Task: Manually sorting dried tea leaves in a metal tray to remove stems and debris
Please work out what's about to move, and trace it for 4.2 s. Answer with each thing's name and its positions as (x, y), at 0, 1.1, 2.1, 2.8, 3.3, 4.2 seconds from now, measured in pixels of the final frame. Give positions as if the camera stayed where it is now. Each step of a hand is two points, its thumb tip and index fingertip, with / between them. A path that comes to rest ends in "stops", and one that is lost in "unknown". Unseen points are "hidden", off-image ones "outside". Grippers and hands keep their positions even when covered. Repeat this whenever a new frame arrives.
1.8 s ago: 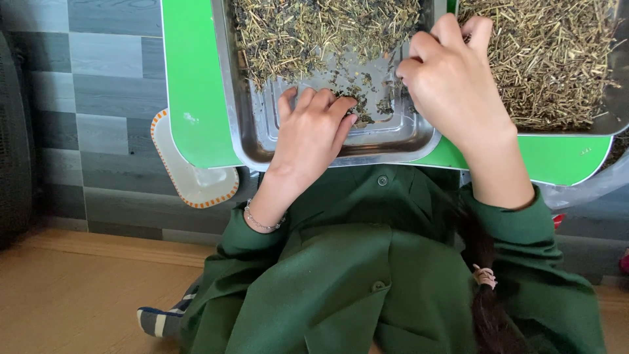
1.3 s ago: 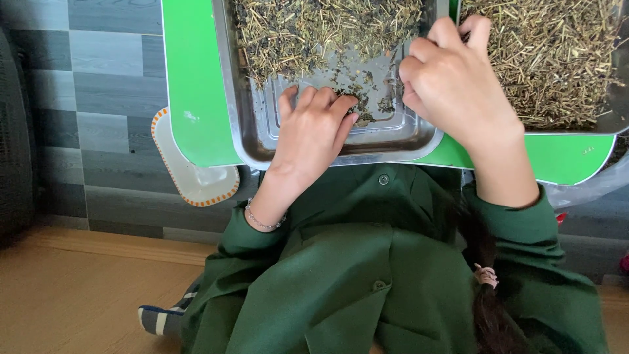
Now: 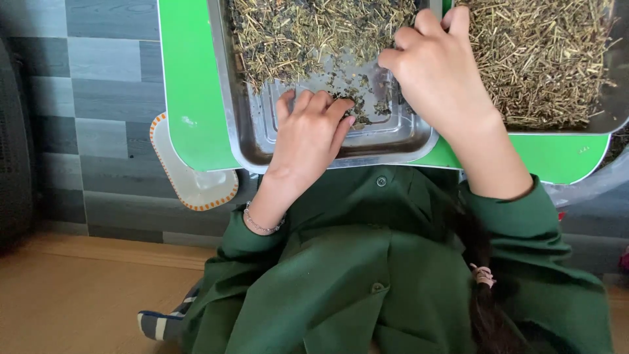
left hand: (348, 117)/(348, 105) (349, 117)/(347, 105) (350, 118)/(348, 105) (337, 119)/(341, 103) (257, 86)/(258, 79) (331, 72)/(345, 47)
right hand: (400, 66)/(400, 67) (407, 68)/(416, 75) (415, 66)/(413, 69) (502, 66)/(493, 54) (380, 125)/(364, 124) (399, 100)/(370, 49)

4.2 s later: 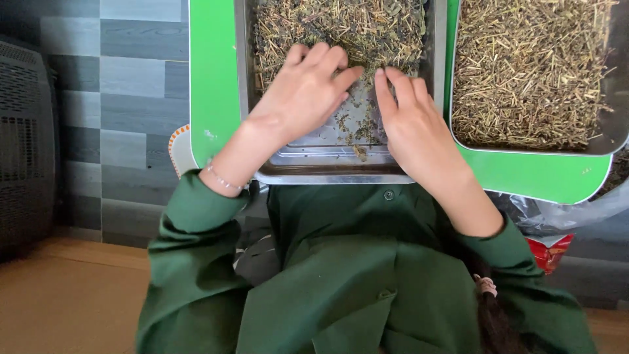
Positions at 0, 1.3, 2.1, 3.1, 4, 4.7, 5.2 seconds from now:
small dried tea stem: hidden hidden (385, 105) (372, 134) (406, 120) (491, 91) hidden
left hand: (344, 92)/(358, 69) (335, 103)/(335, 102) (343, 104)/(334, 112) (363, 135)/(366, 136) (359, 129)/(362, 133) (352, 116)/(354, 103) (328, 129)/(327, 120)
right hand: (407, 118)/(381, 71) (396, 111)/(385, 101) (394, 102)/(391, 105) (375, 140)/(390, 134) (414, 119)/(405, 109) (503, 90)/(494, 83) (378, 113)/(384, 115)

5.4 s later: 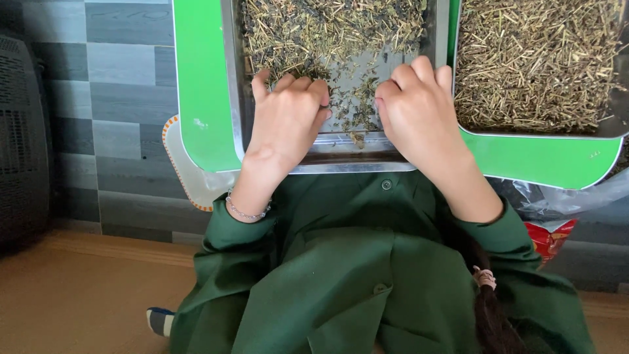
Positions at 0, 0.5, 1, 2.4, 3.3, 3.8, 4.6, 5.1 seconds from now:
left hand: (323, 115)/(319, 104) (330, 120)/(324, 109) (317, 122)/(333, 120) (333, 112)/(335, 107) (328, 107)/(330, 109) (367, 107)/(392, 87) (349, 116)/(349, 115) (351, 126)/(345, 115)
right hand: (382, 92)/(390, 101) (444, 82)/(441, 87) (410, 98)/(415, 90) (370, 213)/(392, 226) (470, 74)/(475, 59) (408, 69)/(412, 75) (482, 69)/(492, 57) (393, 91)/(397, 93)

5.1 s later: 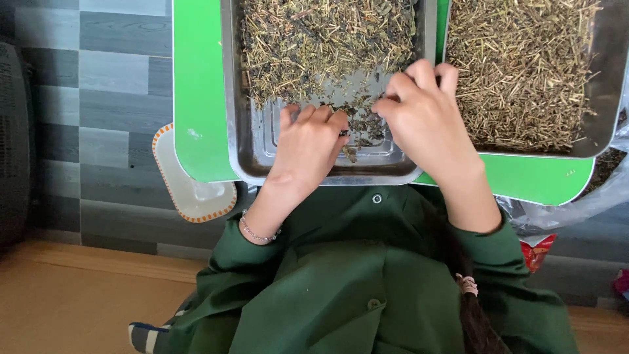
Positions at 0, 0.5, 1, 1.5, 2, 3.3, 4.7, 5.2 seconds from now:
left hand: (344, 141)/(338, 130) (342, 142)/(338, 130) (338, 132)/(350, 129) (338, 127)/(346, 126) (343, 129)/(344, 126) (331, 123)/(331, 119) (332, 124)/(332, 122) (314, 124)/(327, 124)
right hand: (385, 109)/(388, 111) (390, 111)/(395, 117) (374, 119)/(379, 121) (367, 117)/(378, 126) (369, 119)/(381, 126) (386, 115)/(392, 116) (475, 101)/(488, 102) (383, 97)/(388, 102)

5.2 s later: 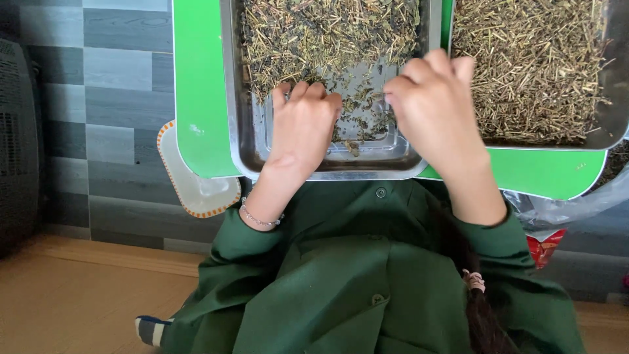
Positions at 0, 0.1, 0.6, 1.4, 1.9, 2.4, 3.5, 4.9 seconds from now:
small dried tea stem: hidden hidden hidden (355, 112) (497, 92) hidden hidden hidden
left hand: (317, 117)/(329, 117) (318, 117)/(328, 114) (327, 101)/(329, 107) (352, 116)/(351, 108) (359, 107)/(350, 108) (342, 123)/(328, 109) stops
right hand: (386, 89)/(392, 94) (390, 90)/(391, 99) (389, 88)/(391, 93) (355, 116)/(355, 109) (513, 87)/(501, 90) (392, 91)/(394, 86) (405, 88)/(380, 78) (426, 81)/(430, 80)

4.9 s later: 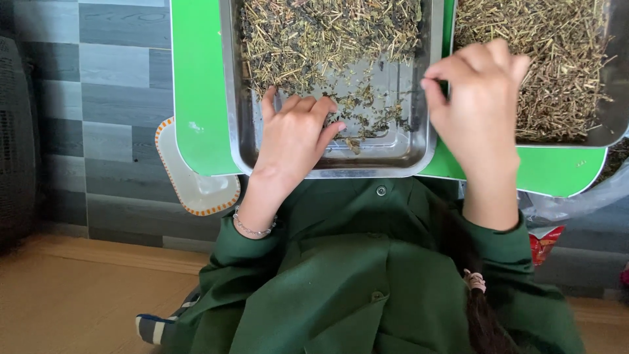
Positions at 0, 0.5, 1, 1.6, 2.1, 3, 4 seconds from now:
right hand: (426, 79)/(430, 78) (404, 87)/(413, 98) (487, 69)/(485, 68) (410, 84)/(411, 99) (418, 109)/(429, 107) (482, 77)/(487, 82) (397, 109)/(407, 108)

